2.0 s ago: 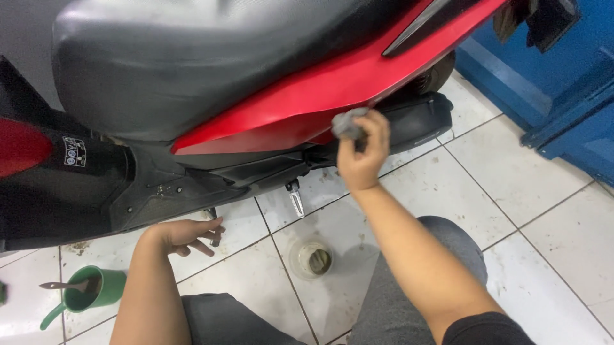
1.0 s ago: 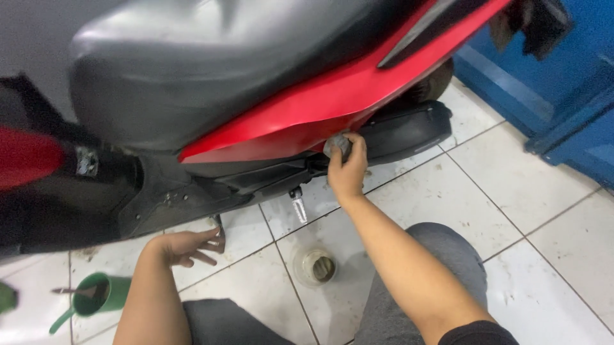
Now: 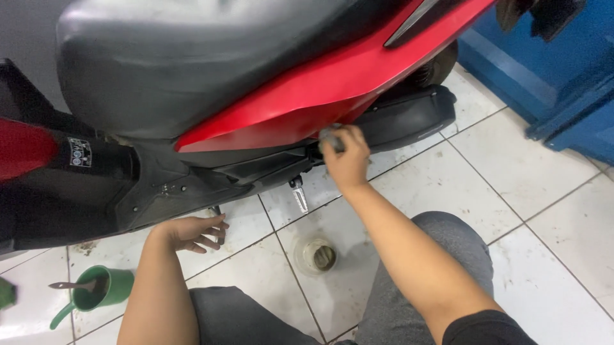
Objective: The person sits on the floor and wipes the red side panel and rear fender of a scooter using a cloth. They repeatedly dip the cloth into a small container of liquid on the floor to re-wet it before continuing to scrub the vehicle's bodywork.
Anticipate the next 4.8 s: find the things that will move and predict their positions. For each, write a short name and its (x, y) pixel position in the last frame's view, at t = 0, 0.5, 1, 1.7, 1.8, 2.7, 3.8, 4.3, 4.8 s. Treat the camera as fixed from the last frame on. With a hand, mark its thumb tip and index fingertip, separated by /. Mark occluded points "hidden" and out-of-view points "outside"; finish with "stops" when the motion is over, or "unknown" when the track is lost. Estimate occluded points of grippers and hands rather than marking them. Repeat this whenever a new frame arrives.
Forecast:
small gray cloth: (330, 138) (343, 127) (316, 140) (365, 118) (399, 96) (374, 112) (378, 105) (370, 108) (340, 86)
left hand: (230, 213)/(225, 228) (238, 207)/(232, 221) (222, 216)/(220, 227) (219, 219)/(215, 226) (218, 222)/(214, 228) (203, 226)/(208, 229) (221, 218)/(212, 222) (223, 214)/(213, 220) (218, 215)/(211, 220)
right hand: (327, 141)/(331, 136) (342, 129)/(347, 128) (320, 139)/(321, 140) (370, 119)/(374, 116) (401, 95)/(416, 93) (378, 114)/(376, 102) (381, 102)/(393, 99) (363, 100)/(378, 101) (340, 95)/(337, 72)

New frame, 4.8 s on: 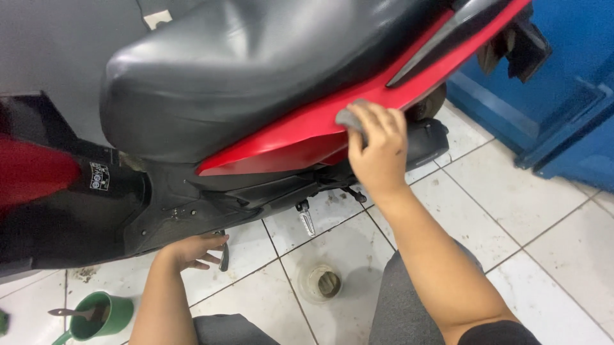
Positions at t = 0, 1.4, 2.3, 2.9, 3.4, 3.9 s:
small gray cloth: (351, 118) (308, 123) (307, 121) (298, 124) (255, 148) (292, 130)
left hand: (231, 236)/(222, 241) (236, 230)/(232, 233) (235, 233)/(229, 235) (238, 234)/(232, 236) (228, 240)/(223, 242) (233, 237)/(225, 243)
right hand: (351, 126)/(349, 106) (317, 129)/(303, 118) (315, 127)/(303, 116) (319, 132)/(301, 118) (271, 155)/(257, 146) (301, 137)/(290, 125)

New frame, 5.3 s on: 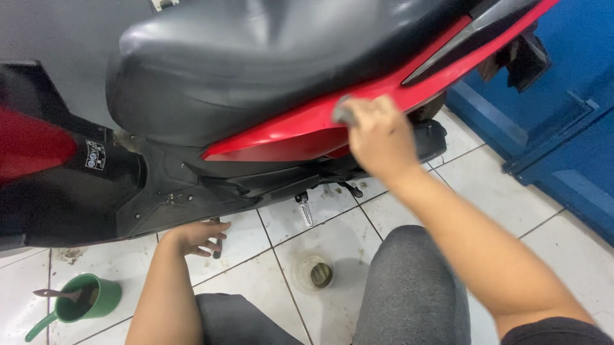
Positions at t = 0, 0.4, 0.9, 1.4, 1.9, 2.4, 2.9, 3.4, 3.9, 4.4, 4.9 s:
small gray cloth: (343, 111) (341, 110) (364, 93) (379, 109) (443, 86) (428, 97) (455, 72) (479, 58) (484, 55) (510, 33) outside
left hand: (232, 224)/(221, 228) (232, 225)/(224, 227) (234, 226)/(230, 226) (227, 231)/(223, 233) (222, 231)/(222, 235) (200, 70)/(201, 53) outside outside outside stops
right hand: (357, 126)/(344, 110) (357, 123)/(341, 106) (380, 96)/(370, 83) (393, 124)/(377, 108) (464, 97)/(442, 79) (452, 104)/(418, 102) (483, 77)/(449, 77) (508, 62)/(480, 51) (502, 55)/(488, 43) (525, 35)/(514, 21) (570, 6)/outside

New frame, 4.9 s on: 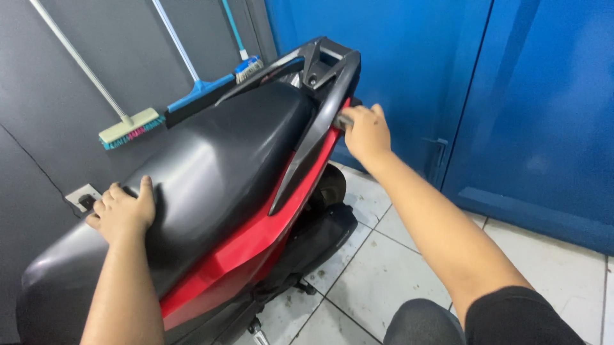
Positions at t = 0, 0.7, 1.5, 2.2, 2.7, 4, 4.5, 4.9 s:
small gray cloth: (343, 120) (342, 123) (346, 115) (347, 116) (328, 150) (284, 215) (276, 187) (260, 213)
right hand: (353, 122)/(340, 114) (350, 124)/(340, 114) (353, 117)/(342, 106) (351, 121)/(341, 106) (339, 155)/(328, 144) (293, 217)/(285, 209) (281, 186)/(278, 176) (273, 209)/(267, 195)

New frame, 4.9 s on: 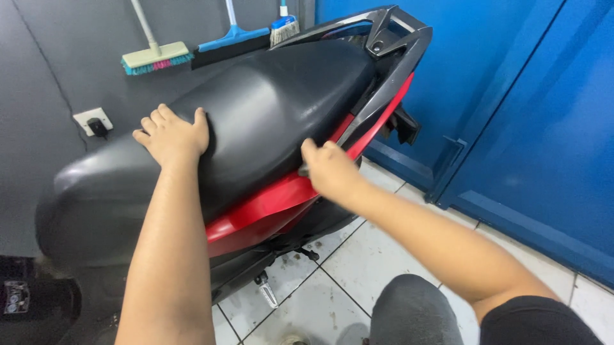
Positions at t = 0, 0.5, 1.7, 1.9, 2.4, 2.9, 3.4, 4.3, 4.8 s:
small gray cloth: (305, 170) (300, 172) (365, 158) (389, 125) (394, 118) (380, 137) (397, 115) (380, 138) (384, 134)
right hand: (319, 168)/(315, 153) (312, 172)/(308, 171) (364, 165)/(370, 154) (388, 130)/(393, 120) (394, 118)/(399, 110) (380, 137)/(383, 130) (398, 111)/(398, 102) (382, 133)/(382, 126) (385, 131)/(385, 123)

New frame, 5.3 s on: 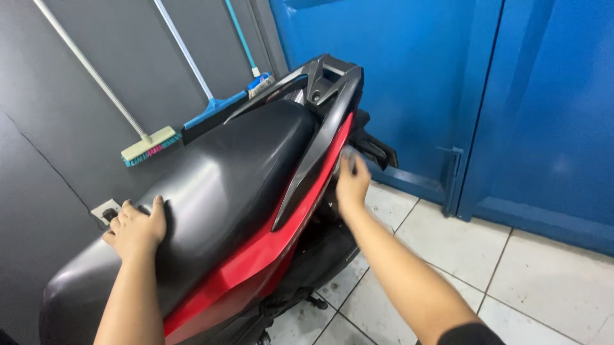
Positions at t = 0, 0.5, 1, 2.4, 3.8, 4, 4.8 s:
small gray cloth: (346, 160) (344, 168) (339, 181) (350, 146) (318, 221) (317, 224) (294, 262)
right hand: (345, 157)/(349, 150) (344, 163)/(345, 155) (339, 177)/(340, 169) (344, 141)/(352, 137) (314, 219)/(320, 215) (313, 222)/(320, 218) (292, 259)/(298, 257)

